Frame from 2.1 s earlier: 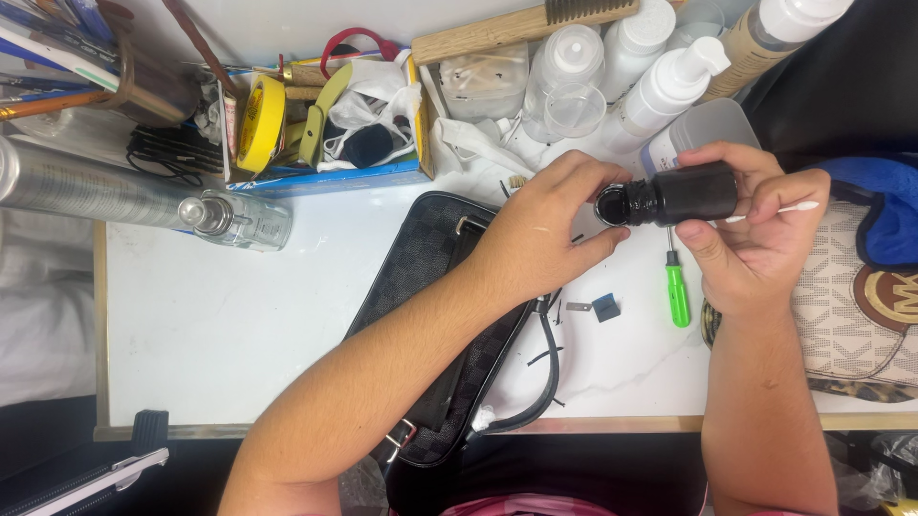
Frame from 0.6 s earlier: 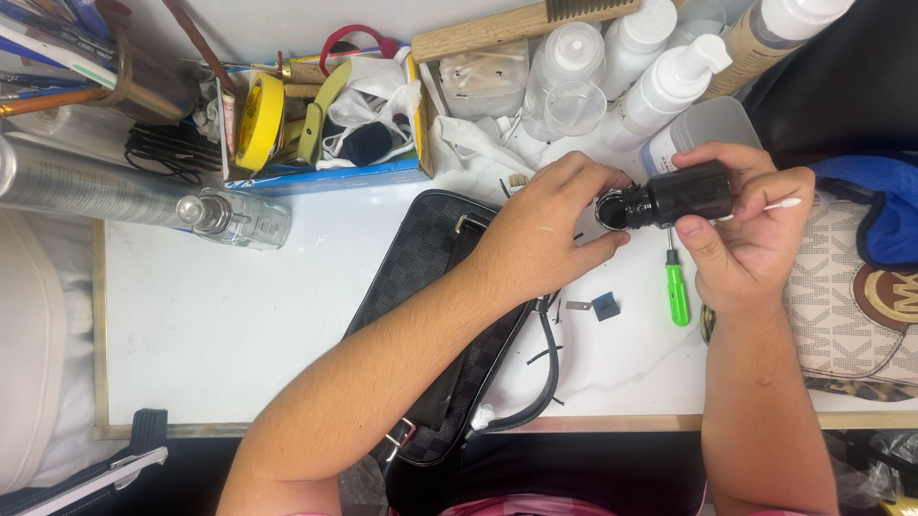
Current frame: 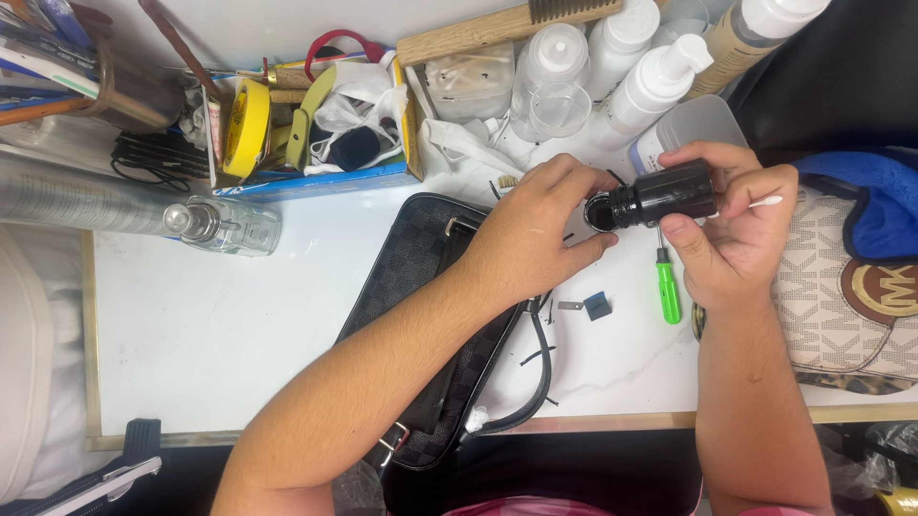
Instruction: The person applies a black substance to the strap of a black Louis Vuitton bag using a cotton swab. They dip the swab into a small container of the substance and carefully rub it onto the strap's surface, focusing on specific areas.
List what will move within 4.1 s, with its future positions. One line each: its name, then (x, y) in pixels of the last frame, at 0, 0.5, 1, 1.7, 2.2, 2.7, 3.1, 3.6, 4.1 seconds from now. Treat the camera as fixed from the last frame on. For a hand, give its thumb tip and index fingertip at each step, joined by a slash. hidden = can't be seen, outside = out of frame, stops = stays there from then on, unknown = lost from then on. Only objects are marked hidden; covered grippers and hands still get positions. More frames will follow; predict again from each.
right hand: (658, 214)/(732, 189) (643, 215)/(731, 187) (634, 227)/(730, 185) (632, 230)/(729, 186) (633, 228)/(730, 186) (637, 227)/(733, 185) (639, 228)/(735, 185) (643, 215)/(736, 186) (649, 212)/(739, 190)

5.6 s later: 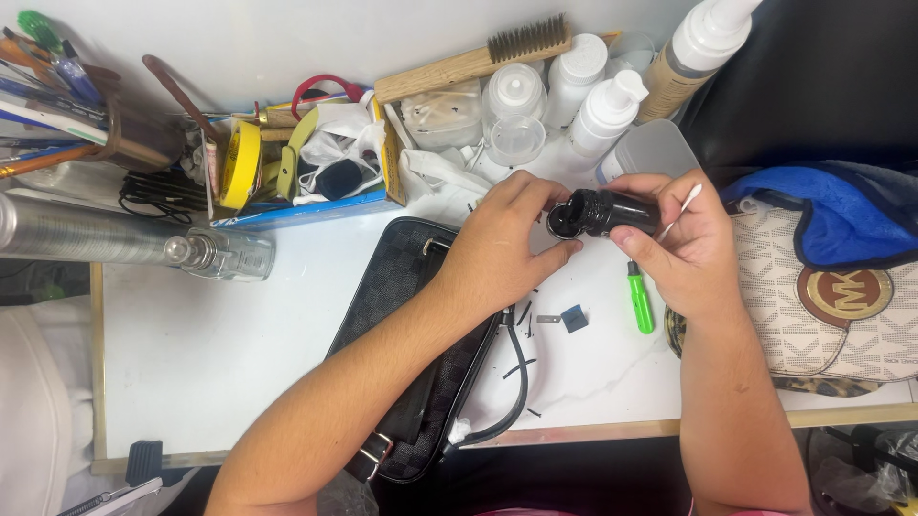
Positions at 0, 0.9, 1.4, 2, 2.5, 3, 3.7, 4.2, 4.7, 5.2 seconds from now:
small black bottle: (617, 214) (645, 192) (639, 191) hidden hidden (548, 193) stops
small round cap: (562, 221) (567, 250) (559, 267) stops
cotton swab: (680, 212) (724, 212) (719, 218) (745, 231) (744, 225) (705, 199) (564, 275) (573, 272) stops
left hand: (574, 250)/(565, 200) (561, 275)/(559, 231) (591, 266)/(567, 201) (582, 187)/(601, 120) (560, 202)/(563, 155) (551, 222)/(549, 187) (504, 286)/(497, 277) (506, 283)/(500, 274) stops
right hand: (609, 219)/(658, 202) (643, 227)/(708, 213) (636, 226)/(700, 221) (683, 220)/(712, 235) (732, 231)/(739, 223) (709, 214)/(713, 204) (571, 277)/(570, 268) (579, 269)/(576, 265) (580, 272)/(580, 266) (586, 271)/(587, 269)

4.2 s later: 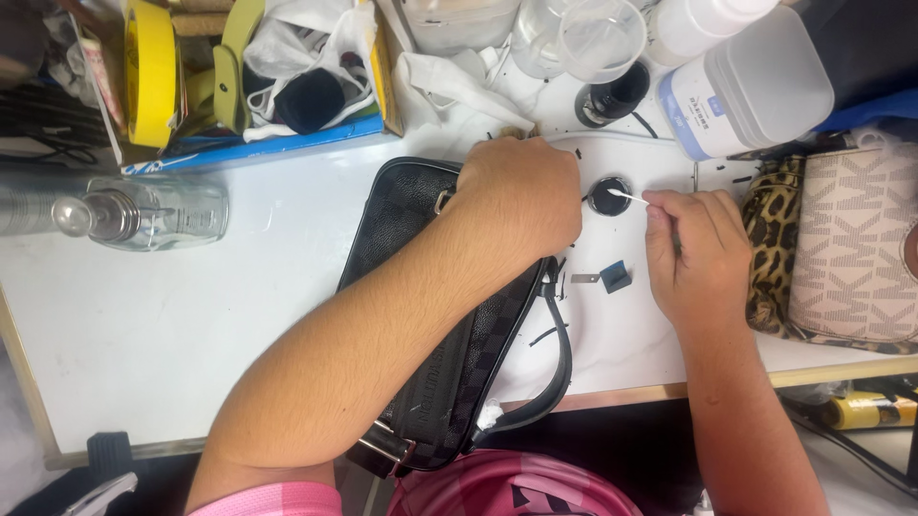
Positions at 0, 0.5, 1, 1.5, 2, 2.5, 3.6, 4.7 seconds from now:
cotton swab: (641, 199) (640, 199) (648, 199) (644, 197) (638, 200) (642, 199) (658, 209) (645, 217)
left hand: (549, 217)/(537, 204) (545, 217)/(535, 203) (541, 214)/(532, 206) (540, 210)/(537, 202) (547, 207)/(560, 178) (547, 204)/(573, 177) (551, 268)/(554, 226) (523, 233)/(525, 184)
right hand: (649, 195)/(647, 191) (648, 199)/(649, 191) (656, 197)/(658, 194) (645, 198)/(652, 192) (638, 200)/(645, 194) (646, 198)/(651, 199) (666, 201)/(662, 217) (640, 220)/(653, 216)

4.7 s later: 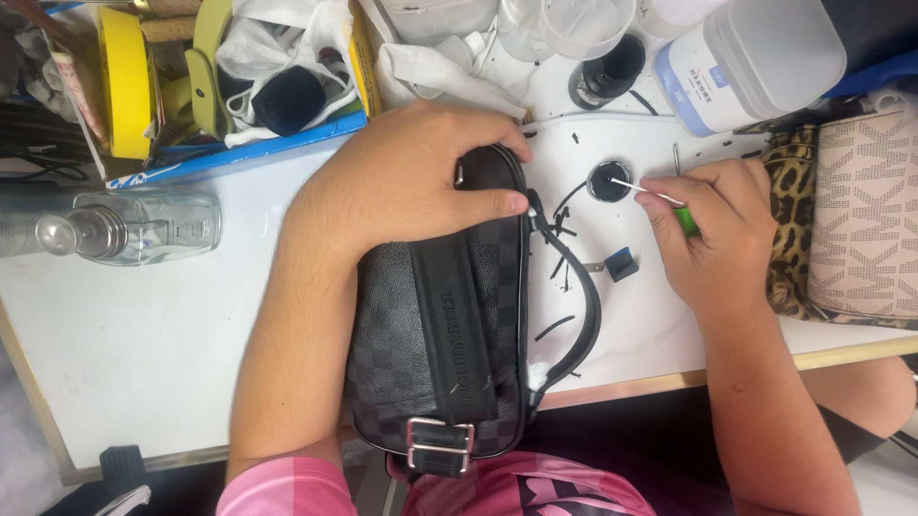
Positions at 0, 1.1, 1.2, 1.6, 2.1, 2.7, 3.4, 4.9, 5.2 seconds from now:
cotton swab: (645, 191) (640, 193) (647, 187) (639, 191) (644, 183) (649, 186) (660, 190) (644, 242) (645, 240)
black checkered Louis Vuitton bag: (440, 301) (461, 313) (461, 313) (461, 313) (460, 313) (460, 314) (460, 313) (467, 305) (467, 303)
left hand: (521, 210)/(520, 159) (552, 230)/(554, 181) (552, 230)/(556, 184) (552, 227)/(558, 191) (554, 230)/(566, 202) (554, 230)/(566, 205) (552, 228)/(563, 207) (554, 228)/(554, 208) (555, 229)/(554, 205)
right hand: (640, 194)/(654, 188) (635, 186)/(649, 189) (641, 183)/(654, 187) (636, 188)/(649, 191) (641, 186)/(654, 183) (648, 183)/(661, 189) (674, 179)/(670, 203) (657, 228)/(674, 233) (657, 227)/(675, 233)

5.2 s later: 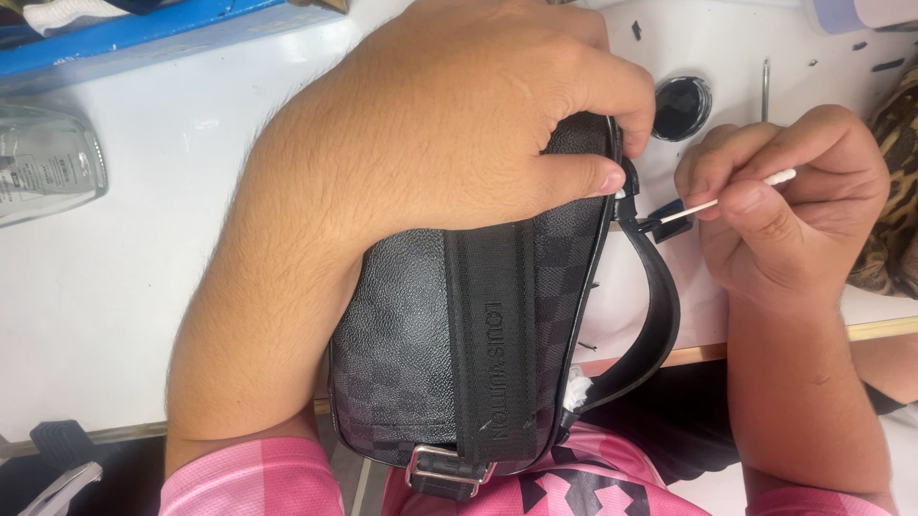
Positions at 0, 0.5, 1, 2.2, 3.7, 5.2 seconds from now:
cotton swab: (717, 201) (712, 200) (714, 203) (716, 204) (723, 219) (718, 134)
left hand: (613, 190)/(615, 151) (610, 184)/(608, 151) (608, 185)/(608, 153) (608, 189)/(610, 151) (610, 186)/(612, 152) (610, 190)/(620, 127)
right hand: (745, 187)/(759, 194) (737, 182)/(751, 189) (740, 181)/(753, 190) (738, 180)/(756, 191) (740, 191)/(761, 202) (728, 133)/(757, 148)

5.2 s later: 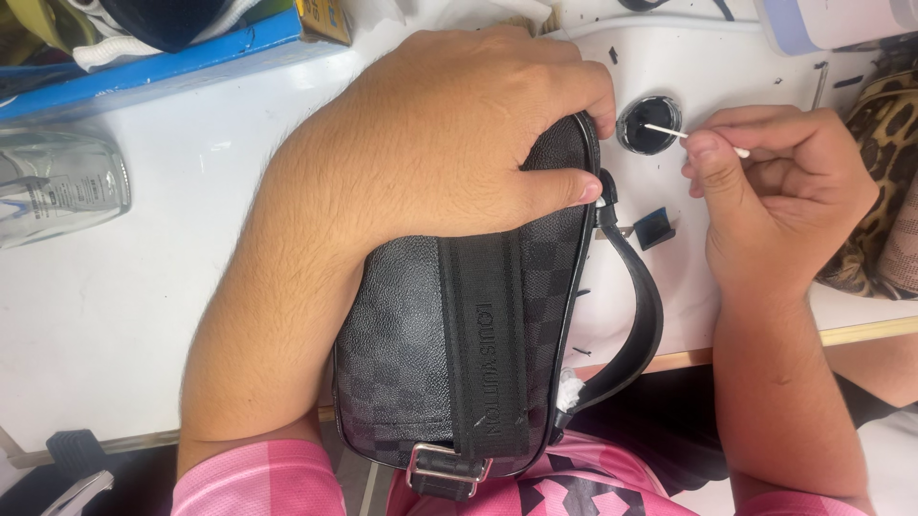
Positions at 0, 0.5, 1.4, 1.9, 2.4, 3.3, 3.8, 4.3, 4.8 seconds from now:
cotton swab: (691, 138) (684, 136) (740, 187) (722, 236) (709, 234) (712, 236) (713, 241) (715, 243) (719, 247)
right hand: (701, 137)/(729, 150) (701, 127)/(714, 144) (795, 164)/(787, 189) (764, 221)/(765, 217) (742, 215)/(751, 211) (743, 214)/(749, 217) (743, 214)/(753, 214) stops

